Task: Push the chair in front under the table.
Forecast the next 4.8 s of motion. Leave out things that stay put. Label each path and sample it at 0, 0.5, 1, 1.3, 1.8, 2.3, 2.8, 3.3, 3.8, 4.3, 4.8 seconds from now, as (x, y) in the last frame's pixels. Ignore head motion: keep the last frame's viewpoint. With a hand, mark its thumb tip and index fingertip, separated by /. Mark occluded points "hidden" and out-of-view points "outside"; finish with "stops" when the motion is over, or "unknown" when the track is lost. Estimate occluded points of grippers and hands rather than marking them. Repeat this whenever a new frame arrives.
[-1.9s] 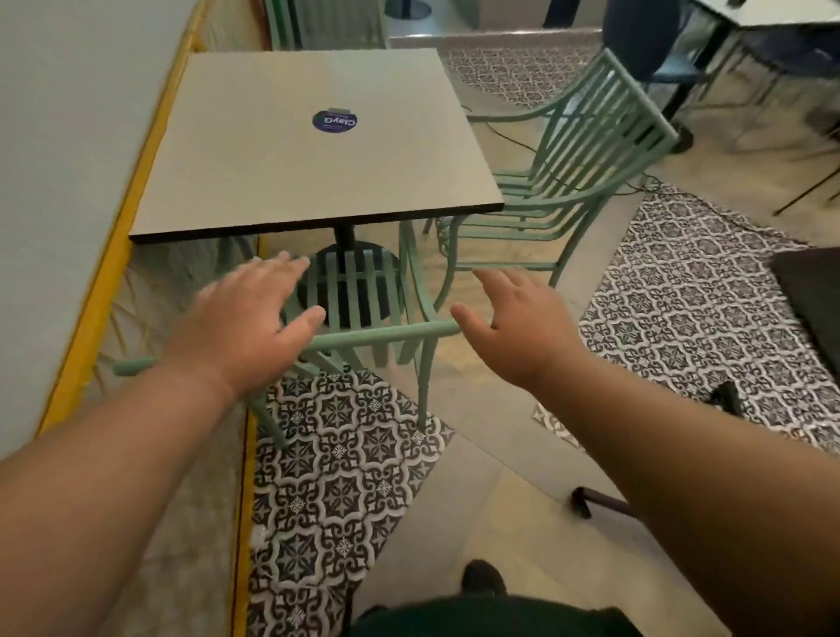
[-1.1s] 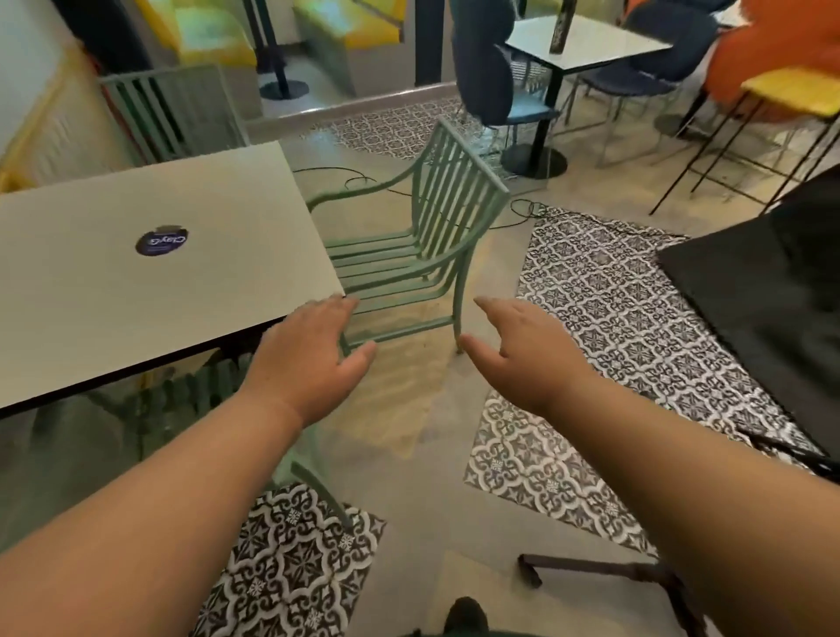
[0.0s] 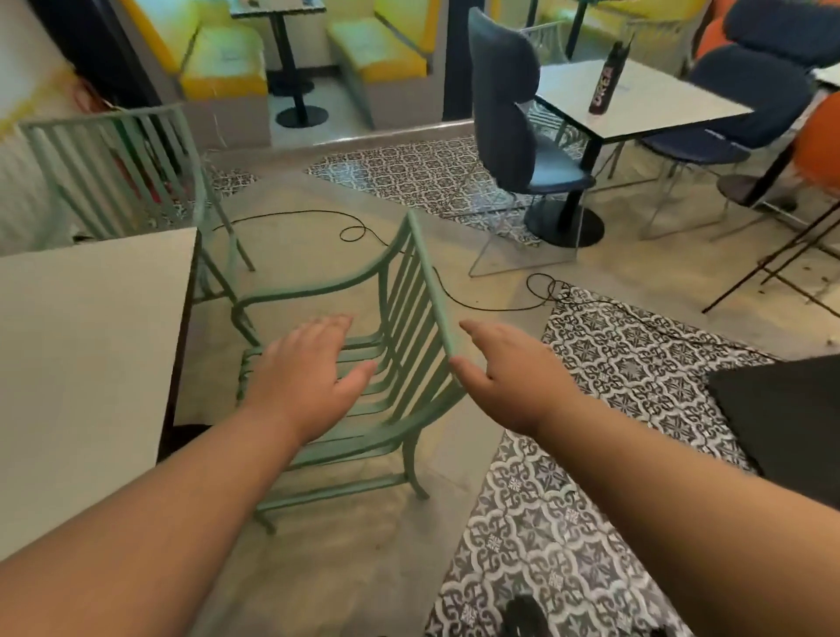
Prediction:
green slatted armchair: (381, 368) (381, 368) (381, 368) (381, 368) (381, 368) (364, 361) (365, 351) (353, 346) (328, 343) (313, 340) (312, 337)
left hand: (371, 357)/(352, 309) (405, 305)/(370, 286) (397, 261)/(353, 262) (435, 282)/(390, 299) (423, 298)/(381, 330) (437, 289)/(440, 345) (445, 286)/(445, 340) (426, 294)/(430, 348) (393, 297)/(398, 355) (374, 301)/(379, 359) (363, 314)/(372, 366)
right hand: (453, 352)/(461, 316) (455, 283)/(448, 263) (441, 220)/(425, 209) (442, 223)/(421, 221) (403, 240)/(382, 242) (424, 250)/(421, 244) (419, 250)/(419, 245) (405, 247)/(400, 248) (370, 258)/(369, 255) (348, 263)/(348, 260) (339, 266)/(340, 263)

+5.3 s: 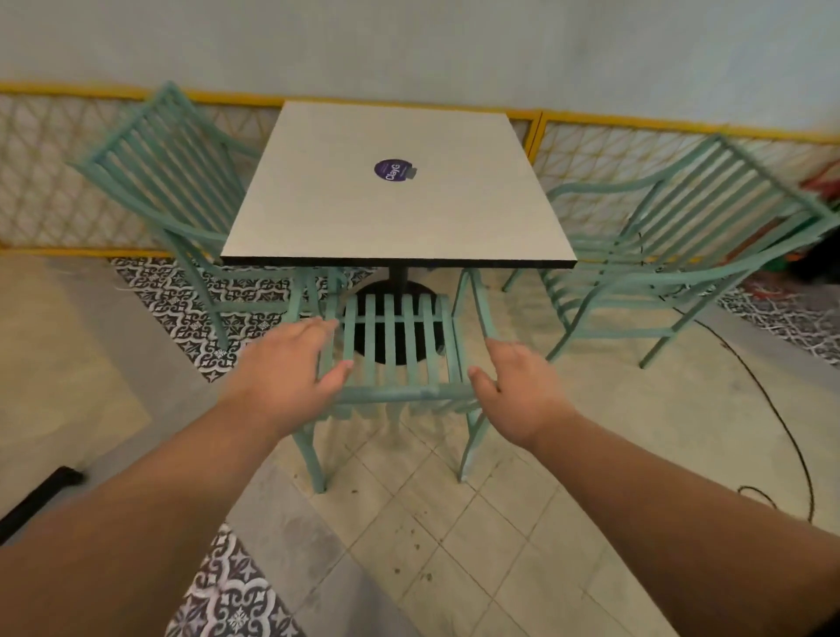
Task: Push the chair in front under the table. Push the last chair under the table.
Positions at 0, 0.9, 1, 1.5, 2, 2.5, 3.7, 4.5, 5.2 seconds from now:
green slatted armchair: (650, 260) (650, 260) (650, 260) (650, 260) (650, 260) (650, 260) (650, 260) (650, 260) (659, 246)
left hand: (350, 356)/(333, 316) (748, 394)/(707, 343) outside/(787, 344) outside outside outside (812, 138)/(775, 134) (786, 157)/(755, 163) (793, 175)/(790, 200)
right hand: (472, 364)/(486, 348) outside outside outside outside outside outside/(824, 119) (743, 158)/(714, 159) (780, 157)/(747, 156)

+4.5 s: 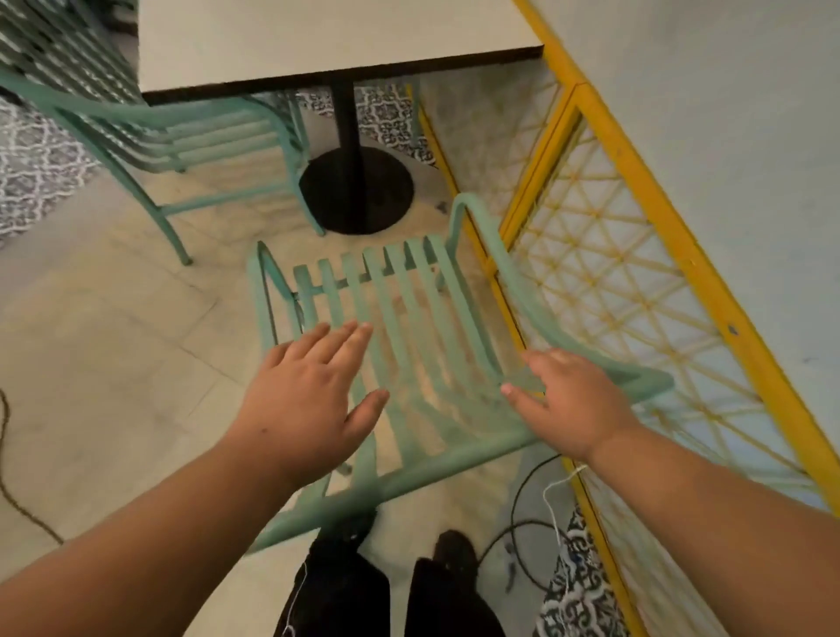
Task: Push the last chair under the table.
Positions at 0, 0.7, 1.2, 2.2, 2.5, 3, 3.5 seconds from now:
green slatted armchair: (413, 374) (405, 369) (406, 319) (416, 215) (419, 196) (424, 184) (436, 165)
left hand: (387, 387)/(366, 318) (430, 490)/(373, 494) (421, 411)/(364, 416) (422, 233)/(373, 244) (424, 210)/(376, 221) (426, 202)/(381, 217) (430, 186)/(415, 151)
right hand: (504, 386)/(522, 353) (501, 460)/(555, 428) (482, 381)/(538, 362) (468, 211)/(519, 215) (468, 187)/(518, 192) (467, 186)/(514, 184) (510, 187)/(558, 160)

